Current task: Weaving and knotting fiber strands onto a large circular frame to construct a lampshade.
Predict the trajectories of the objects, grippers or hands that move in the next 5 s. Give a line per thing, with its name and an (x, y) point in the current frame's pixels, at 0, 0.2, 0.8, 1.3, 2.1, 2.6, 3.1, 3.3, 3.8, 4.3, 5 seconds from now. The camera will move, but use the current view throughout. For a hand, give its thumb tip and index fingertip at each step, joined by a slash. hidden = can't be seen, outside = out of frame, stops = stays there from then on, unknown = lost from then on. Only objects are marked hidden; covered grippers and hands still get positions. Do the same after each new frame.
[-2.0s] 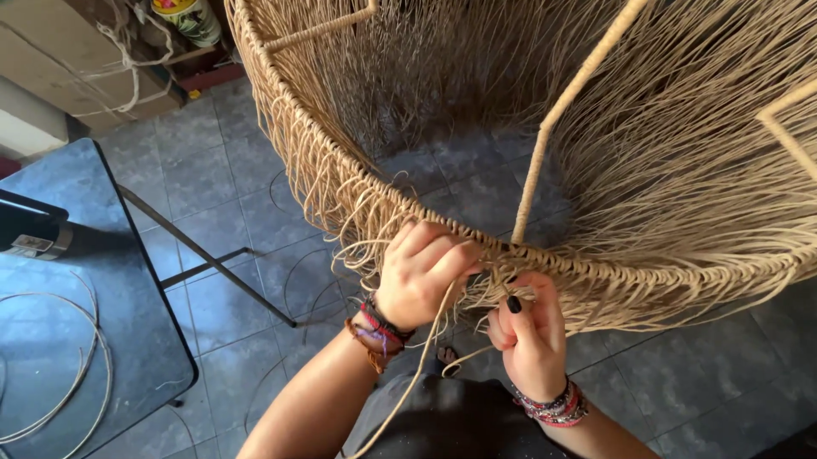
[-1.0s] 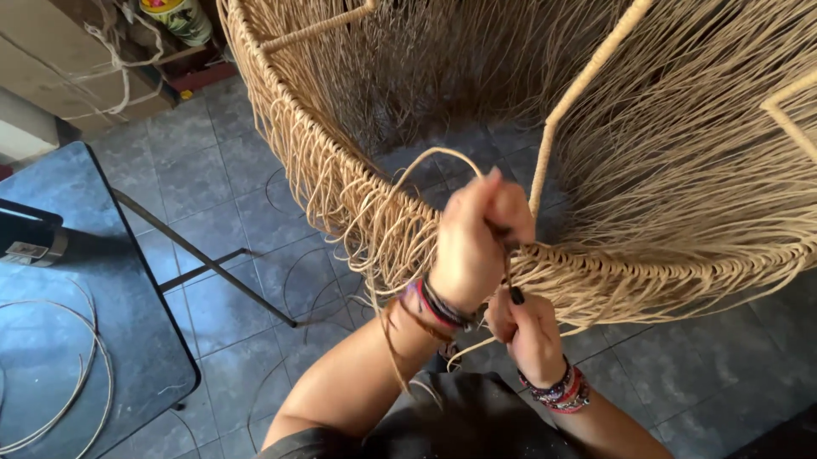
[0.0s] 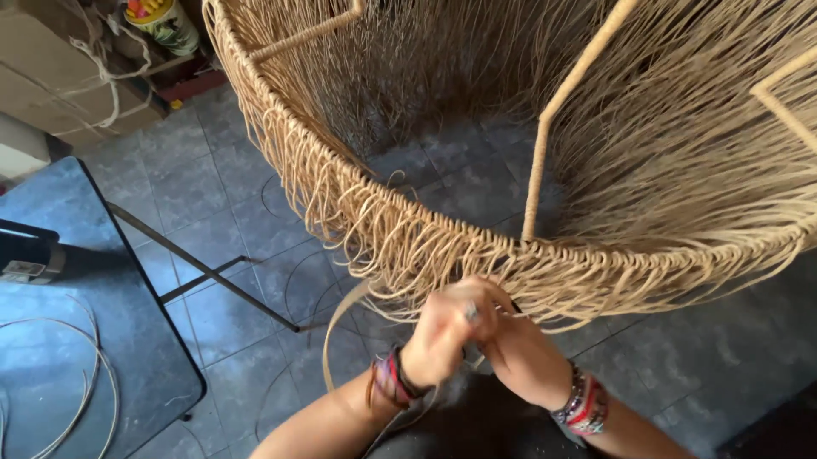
tan fiber strand: (347, 303) (337, 299) (418, 380) hidden hidden hidden hidden hidden hidden hidden hidden
long tan fiber strand: (96, 360) (96, 360) (96, 360) (96, 360) (96, 360) outside (24, 405) (45, 409) (48, 384) (188, 320) (435, 423)
left hand: (464, 303)/(473, 338) (461, 280)/(459, 321) (488, 316)/(492, 314) (281, 362)/(288, 340) outside (32, 435)/(37, 432) (63, 433)/(60, 423) (102, 434)/(102, 427) outside (114, 400)/(144, 395) outside
right hand: (484, 332)/(482, 339) (524, 281)/(520, 258) (515, 259)/(506, 230) (299, 373)/(269, 364) (131, 401)/(95, 401) (134, 359)/(113, 353) (117, 349)/(113, 333) (105, 348)/(99, 350) (105, 383)/(102, 396) (283, 405)/(267, 401) outside/(433, 452)

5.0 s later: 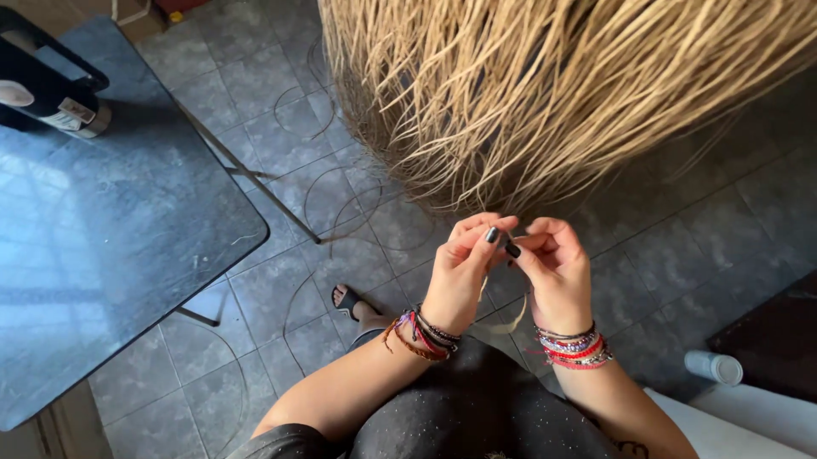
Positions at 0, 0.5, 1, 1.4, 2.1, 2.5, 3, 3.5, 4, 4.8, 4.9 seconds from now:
long tan fiber strand: (503, 249) (501, 234) (548, 290) (547, 266) (566, 283) (584, 317) (570, 278) (556, 228) (547, 168) outside outside
left hand: (496, 231)/(508, 219) (458, 185)/(478, 180) (555, 289)/(539, 277) (490, 265)/(497, 227) (574, 288)/(556, 279) (589, 299)/(600, 239) (563, 299)/(565, 221) (529, 207)/(537, 211) (515, 138)/(532, 131) (595, 41)/outside (596, 39)/outside
right hand: (513, 245)/(527, 227) (540, 272)/(529, 266) (556, 286)/(555, 292) (611, 288)/(596, 291) (582, 277)/(588, 292) (597, 272)/(591, 280) (593, 278)/(590, 287) (610, 243)/(597, 234) (603, 177)/(587, 164) outside outside

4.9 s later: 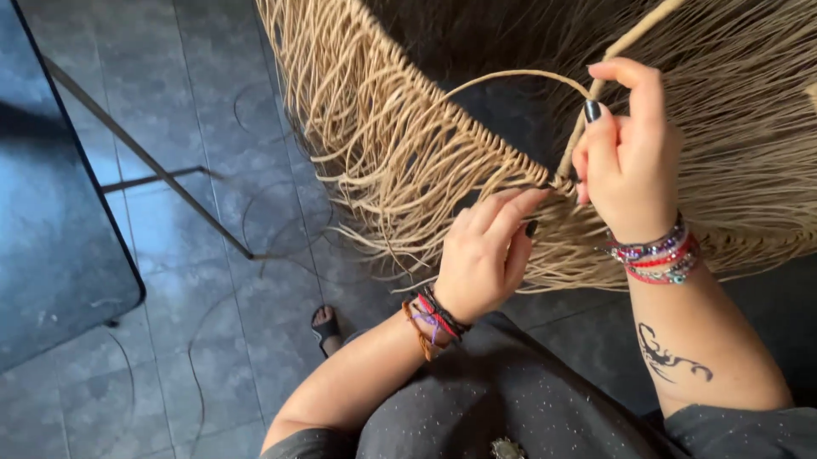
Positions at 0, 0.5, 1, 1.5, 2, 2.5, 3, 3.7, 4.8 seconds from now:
long tan fiber strand: (536, 73) (525, 83) (544, 175) (533, 238) (534, 223) (552, 206) (482, 215) (495, 204) (504, 221)
left hand: (522, 233)/(542, 194) (539, 236)/(538, 188) (541, 204)/(516, 217) (516, 301)/(503, 302) (555, 190)/(535, 186) (501, 245)/(535, 223) (452, 175)/(436, 184) (475, 201)/(494, 179) (476, 197)/(490, 192)
right hand: (611, 124)/(593, 81) (591, 119)/(579, 94) (557, 159)/(543, 149) (538, 267)/(522, 249) (537, 238)/(543, 227) (527, 238)/(514, 233) (505, 242)/(492, 238) (507, 243)/(490, 237) (499, 244)/(493, 235)

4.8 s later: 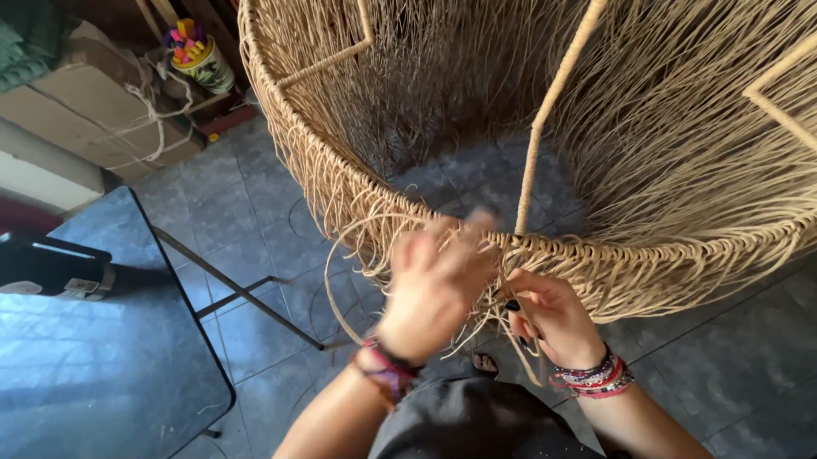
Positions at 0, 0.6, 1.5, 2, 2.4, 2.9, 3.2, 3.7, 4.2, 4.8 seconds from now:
long tan fiber strand: (498, 280) (499, 280) (502, 298) (520, 260) (506, 261) (489, 259) (455, 283) (435, 353) (447, 380) hidden
left hand: (464, 267)/(475, 261) (416, 261)/(418, 250) (461, 295)/(492, 259) (503, 188)/(518, 213) (456, 143)/(459, 187) (453, 190)/(463, 234) (450, 313)/(467, 341) (507, 315)/(504, 307) (419, 336)/(439, 311) outside/(195, 367)
right hand: (502, 301)/(495, 294) (511, 299)/(501, 301) (523, 294)/(508, 296) (536, 304)/(523, 303) (512, 306)/(521, 347) (506, 296)/(509, 334) (486, 334)/(489, 340) (546, 239)/(530, 217) (488, 326)/(468, 308) (387, 313)/(322, 300)

